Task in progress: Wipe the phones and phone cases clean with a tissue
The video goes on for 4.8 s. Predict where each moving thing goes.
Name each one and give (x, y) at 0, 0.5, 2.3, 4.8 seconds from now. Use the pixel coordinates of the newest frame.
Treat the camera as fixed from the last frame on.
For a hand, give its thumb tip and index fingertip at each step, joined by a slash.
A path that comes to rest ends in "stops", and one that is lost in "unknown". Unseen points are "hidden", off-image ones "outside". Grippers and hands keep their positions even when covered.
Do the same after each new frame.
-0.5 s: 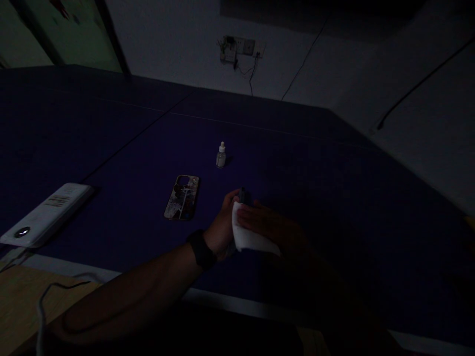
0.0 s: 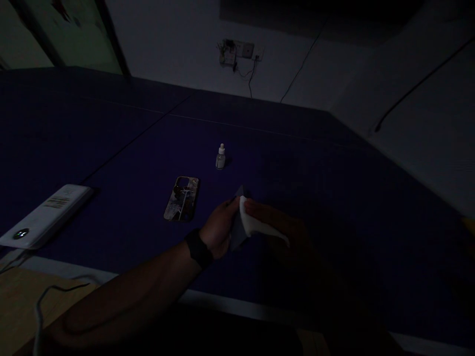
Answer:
blue smartphone: (238, 222) (240, 225) (256, 218) (243, 229)
white tissue: (258, 222) (247, 221) (285, 216) (253, 218)
left hand: (246, 198)/(252, 204) (250, 198)/(252, 207) (264, 234)/(262, 208) (249, 203)/(260, 217)
right hand: (265, 231)/(248, 207) (230, 252)/(244, 201) (279, 224)/(273, 191) (253, 235)/(239, 211)

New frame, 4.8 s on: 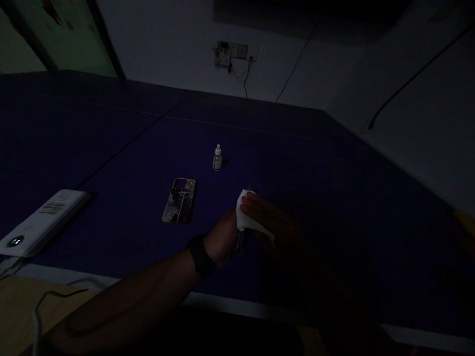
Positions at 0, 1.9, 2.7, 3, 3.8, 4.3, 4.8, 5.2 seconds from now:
blue smartphone: (242, 229) (282, 209) (262, 221) (263, 221) (257, 218) (254, 215) (258, 223) (253, 222)
white tissue: (251, 218) (334, 205) (290, 208) (294, 204) (289, 212) (295, 226) (292, 197) (272, 195)
left hand: (247, 203)/(258, 217) (275, 231)/(254, 226) (273, 243)/(259, 215) (273, 243)/(259, 216) (271, 236)/(256, 217) (269, 235)/(254, 218) (259, 209)/(262, 214) (239, 196)/(266, 199)
right hand: (251, 235)/(237, 211) (282, 214)/(294, 187) (293, 211)/(272, 192) (289, 206)/(272, 189) (289, 215)/(269, 196) (284, 226)/(264, 205) (280, 195)/(278, 180) (271, 200)/(264, 184)

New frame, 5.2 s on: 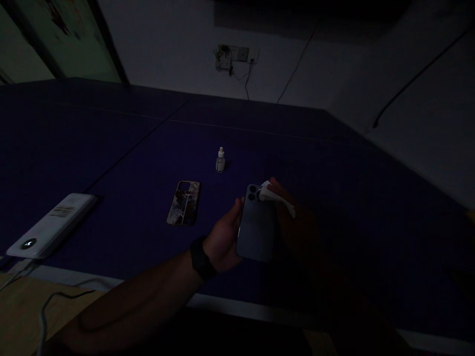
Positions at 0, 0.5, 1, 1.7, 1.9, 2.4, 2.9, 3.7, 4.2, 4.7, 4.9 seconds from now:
blue smartphone: (257, 223) (253, 223) (252, 226) (254, 232) (254, 232) (253, 231) (250, 226) (246, 219) (247, 219) (251, 227) (251, 225)
white tissue: (275, 197) (275, 198) (262, 206) (252, 207) (258, 208) (257, 204) (246, 215) (251, 215) (260, 213) (260, 202) (267, 197)
left hand: (242, 198)/(269, 201) (240, 198)/(268, 207) (240, 199)/(266, 212) (246, 204)/(267, 205) (238, 201)/(265, 205) (234, 200)/(263, 203) unknown
right hand: (275, 202)/(267, 186) (276, 210)/(266, 187) (272, 216)/(258, 193) (262, 219)/(247, 198) (261, 221)/(246, 200) (265, 218)/(251, 197) (253, 234)/(234, 213) (260, 230)/(243, 211) (265, 226)/(247, 211) (265, 214)/(253, 195) (269, 211)/(257, 193)

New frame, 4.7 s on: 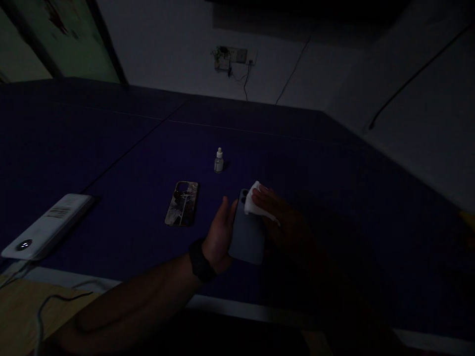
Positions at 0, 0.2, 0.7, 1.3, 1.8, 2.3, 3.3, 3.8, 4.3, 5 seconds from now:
blue smartphone: (249, 227) (249, 226) (249, 229) (249, 229) (246, 223) (242, 218) (242, 215) stops
white tissue: (258, 203) (265, 197) (251, 205) (269, 203) (247, 211) (250, 216) (245, 227) (262, 217) (249, 221) (248, 232)
left hand: (230, 197)/(256, 198) (229, 196)/(255, 198) (232, 199)/(260, 201) (230, 197)/(257, 199) (223, 195)/(250, 195) (217, 194)/(243, 192) stops
right hand: (263, 214)/(251, 196) (267, 211)/(255, 193) (256, 221)/(241, 200) (269, 212)/(255, 196) (252, 230)/(234, 212) (259, 231)/(241, 214) (250, 245)/(230, 228) (265, 230)/(248, 216) (257, 238)/(240, 221) (257, 246)/(240, 232)

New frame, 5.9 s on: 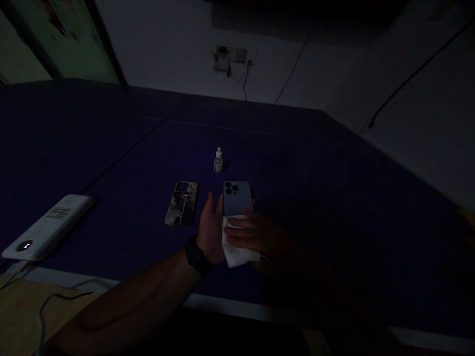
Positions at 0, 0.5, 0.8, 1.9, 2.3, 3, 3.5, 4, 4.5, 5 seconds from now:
white tissue: (240, 242) (249, 243) (250, 230) (255, 223) (248, 236) (259, 232) (259, 219) (250, 216) (247, 220) (258, 218)
right hand: (250, 263)/(229, 241) (259, 260)/(240, 242) (259, 247)/(242, 231) (260, 235)/(242, 221) (252, 262)/(232, 240) (261, 245)/(248, 235) (264, 220)/(253, 206) (259, 229)/(243, 210) (258, 231)/(240, 217) (260, 229)/(244, 217)

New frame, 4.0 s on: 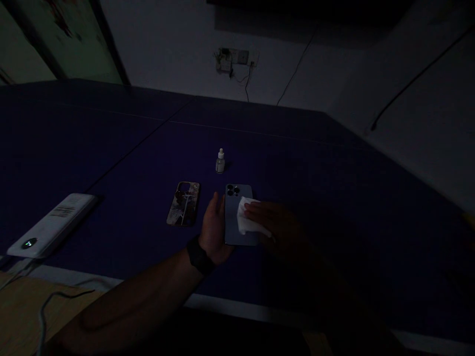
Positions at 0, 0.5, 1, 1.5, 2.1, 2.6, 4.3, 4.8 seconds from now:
white tissue: (252, 218) (248, 222) (259, 220) (248, 220) (254, 212) (253, 231) (267, 226) (263, 227)
left hand: (220, 192)/(243, 193) (221, 194)/(245, 193) (222, 193)/(246, 194) (222, 194)/(247, 193) (224, 193)/(249, 193) (223, 194)/(247, 194) (249, 217)/(247, 222) (248, 228)/(243, 226)
right hand: (260, 231)/(245, 212) (259, 233)/(241, 218) (261, 230)/(245, 218) (258, 234)/(241, 218) (261, 228)/(244, 213) (259, 239)/(242, 225) (252, 207)/(256, 213) (245, 212)/(257, 220)

